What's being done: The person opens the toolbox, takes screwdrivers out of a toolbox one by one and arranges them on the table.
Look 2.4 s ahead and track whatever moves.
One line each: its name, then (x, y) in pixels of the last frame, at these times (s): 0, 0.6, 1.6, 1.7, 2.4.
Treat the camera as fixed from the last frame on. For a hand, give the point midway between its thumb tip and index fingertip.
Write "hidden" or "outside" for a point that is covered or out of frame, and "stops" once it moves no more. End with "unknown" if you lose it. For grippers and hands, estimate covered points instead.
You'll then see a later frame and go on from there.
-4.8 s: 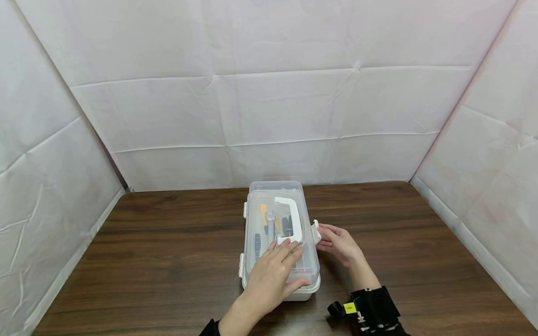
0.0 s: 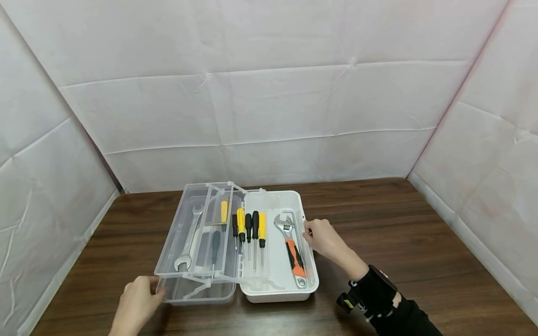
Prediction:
left hand: (168, 281) (170, 232) (177, 232) stops
right hand: (307, 233) (306, 232) (305, 228) (304, 226) (261, 217)

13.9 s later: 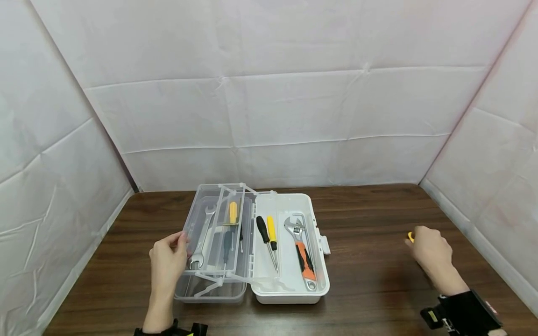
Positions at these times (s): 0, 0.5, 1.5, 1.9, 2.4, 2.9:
right hand: (406, 238) (338, 220) (265, 233) stops

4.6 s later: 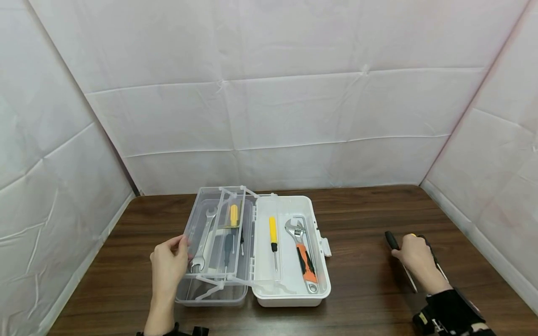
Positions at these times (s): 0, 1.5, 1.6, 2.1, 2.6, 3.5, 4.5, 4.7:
yellow and black screwdriver: (274, 244) (274, 244) (274, 244) (274, 244) (274, 244) (270, 245) (265, 243) (267, 235)
right hand: (396, 250) (358, 224) (348, 220) (293, 224) (273, 233) (266, 236) (266, 237) (270, 232)

